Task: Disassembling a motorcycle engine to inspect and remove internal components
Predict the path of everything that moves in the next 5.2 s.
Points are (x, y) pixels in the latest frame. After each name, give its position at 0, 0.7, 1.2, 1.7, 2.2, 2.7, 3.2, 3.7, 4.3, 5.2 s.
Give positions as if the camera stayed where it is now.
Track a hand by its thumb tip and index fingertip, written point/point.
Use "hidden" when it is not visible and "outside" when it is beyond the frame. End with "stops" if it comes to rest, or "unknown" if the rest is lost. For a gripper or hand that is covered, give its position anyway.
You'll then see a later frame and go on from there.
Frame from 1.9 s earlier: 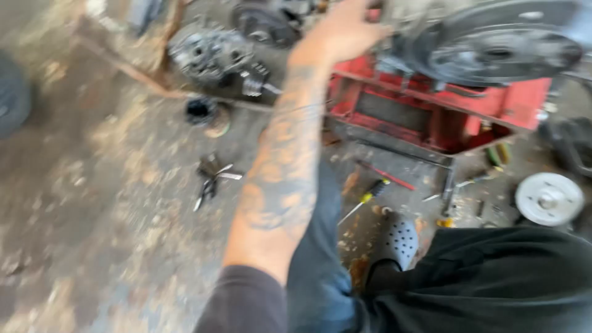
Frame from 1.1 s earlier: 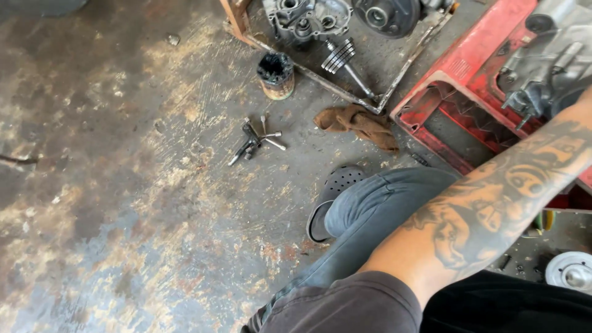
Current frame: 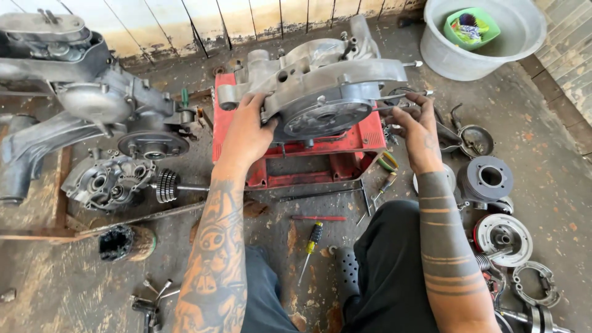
left hand: (278, 123)/(272, 99) (246, 129)/(248, 109) (251, 125)/(248, 102) (218, 116)/(215, 96) (197, 105)/(200, 97) (200, 111)/(201, 104) (199, 113)/(206, 103) (232, 143)/(229, 133) (258, 151)/(254, 137) (253, 160)/(249, 145)
right hand: (396, 109)/(409, 95) (374, 120)/(371, 117) (366, 126)/(363, 121) (364, 128)/(360, 123) (361, 129)/(357, 123) (360, 131)/(356, 126) (357, 136)/(352, 131) (352, 151)/(348, 145) (321, 165)/(326, 122) (321, 150)/(325, 123)

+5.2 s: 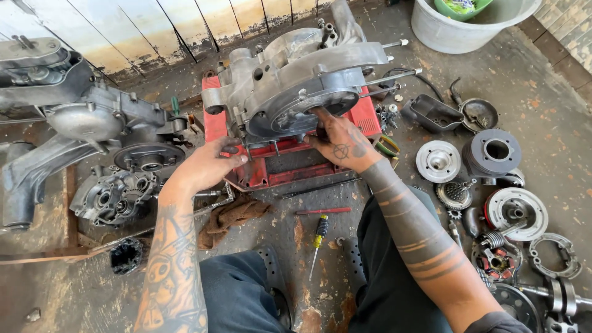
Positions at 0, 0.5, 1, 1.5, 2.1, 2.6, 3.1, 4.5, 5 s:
right hand: (308, 143)/(310, 115) (302, 145)/(312, 112) (306, 143)/(314, 109) (295, 149)/(314, 108) (299, 157)/(319, 104) (297, 144)/(314, 106) (294, 128)/(308, 103) (287, 155)/(306, 116) (312, 113)/(306, 114)

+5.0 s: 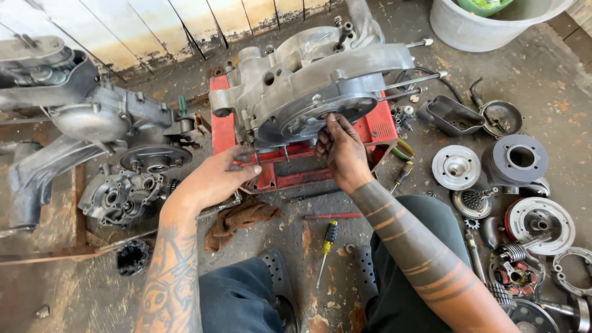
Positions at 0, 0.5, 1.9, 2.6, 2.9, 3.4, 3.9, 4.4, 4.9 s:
silver engine crankcase with long studs: (307, 88) (307, 88) (307, 88) (307, 88) (300, 82) (302, 83) (305, 84) (302, 77) (302, 85)
red plastic crate: (298, 155) (298, 155) (298, 155) (305, 151) (304, 150) (304, 146) (304, 144) (306, 143) (313, 147)
left hand: (254, 172)/(250, 156) (251, 170)/(248, 155) (252, 174)/(246, 162) (252, 165)/(248, 166) (250, 181)/(244, 179) (228, 179)/(225, 172) (231, 148)/(209, 160) (237, 147)/(199, 158) (235, 136)/(199, 140)
right hand: (330, 117)/(323, 118) (335, 111)/(325, 118) (318, 158)/(325, 125) (310, 184)/(319, 171) (325, 173)/(336, 159) (367, 149)/(377, 136) (362, 152)/(371, 111) (367, 150)/(361, 109) (359, 159)/(358, 126)

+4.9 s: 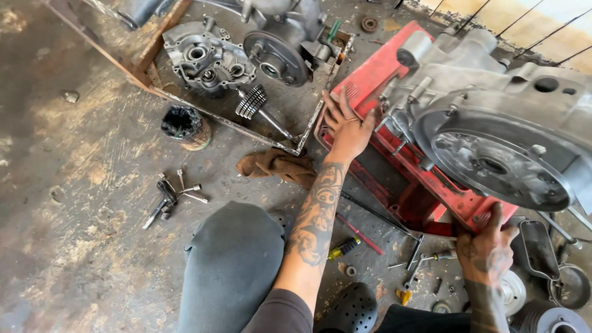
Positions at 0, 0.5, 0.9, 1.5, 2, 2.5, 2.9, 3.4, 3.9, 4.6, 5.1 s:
silver engine crankcase with long studs: (490, 125) (508, 114) (494, 100) (448, 76) (463, 64) (454, 55) (452, 60) (456, 57) (483, 55) stops
red plastic crate: (412, 176) (414, 163) (416, 155) (409, 158) (417, 148) (428, 157) (420, 157) (414, 155) (420, 160) stops
dark metal bolt with nut: (438, 286) (438, 286) (438, 286) (438, 286) (438, 286) (438, 286) (438, 286) (438, 286) (438, 286) (438, 286) (455, 307)
left hand: (375, 112)/(341, 88) (391, 86)/(367, 55) (403, 56)/(384, 30) (404, 37)/(394, 15) (420, 131)/(404, 127) (429, 164)/(402, 143) (429, 163)/(404, 141) (409, 168)/(380, 149) (372, 203)/(352, 188) (448, 284)/(440, 276) (390, 258)/(378, 243)
right hand: (465, 230)/(498, 204) (434, 228)/(473, 206) (425, 210)/(459, 190) (397, 199)/(423, 177) (396, 196)/(421, 172) (388, 193)/(408, 172) (383, 191)/(402, 179) (385, 199)/(403, 170) (454, 264)/(483, 240) outside (462, 320)/(467, 324)

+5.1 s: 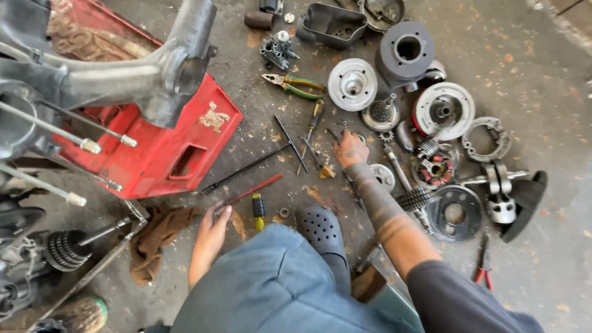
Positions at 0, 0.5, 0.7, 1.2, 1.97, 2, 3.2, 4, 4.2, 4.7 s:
dark metal bolt with nut: (333, 135) (341, 154) (343, 112) (61, 234) hidden hidden outside outside outside outside
left hand: (229, 207)/(223, 202) (195, 231)/(185, 212) (145, 283)/(146, 238) unknown
right hand: (333, 143)/(341, 138) (338, 150)/(338, 148) (344, 122)/(343, 117) outside outside outside outside outside outside outside

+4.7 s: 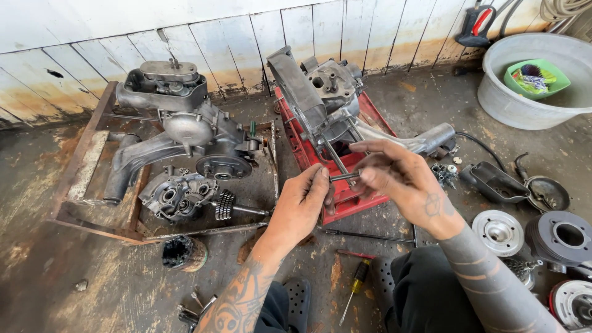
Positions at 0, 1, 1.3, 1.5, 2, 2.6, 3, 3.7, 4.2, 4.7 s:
dark metal bolt with nut: (343, 177) (346, 183) (348, 179) (348, 179) (347, 178) (345, 176) (345, 179) (348, 178) (351, 182) (360, 189)
left hand: (325, 171)/(330, 203) (331, 176)/(334, 203) (329, 175)/(335, 203) (331, 176)/(336, 201) (330, 176)/(335, 201) (329, 175)/(337, 201) (330, 176)/(335, 202) (331, 173)/(341, 194) (329, 175)/(340, 189) (336, 180)/(346, 192)
right hand: (366, 169)/(355, 161) (359, 180)/(357, 175) (357, 184)/(356, 169) (366, 166)/(359, 176) (363, 180)/(360, 170) (361, 178)/(356, 165) (367, 163)/(364, 187) (391, 164)/(383, 162) (374, 180)/(366, 169) (349, 193)/(351, 183)

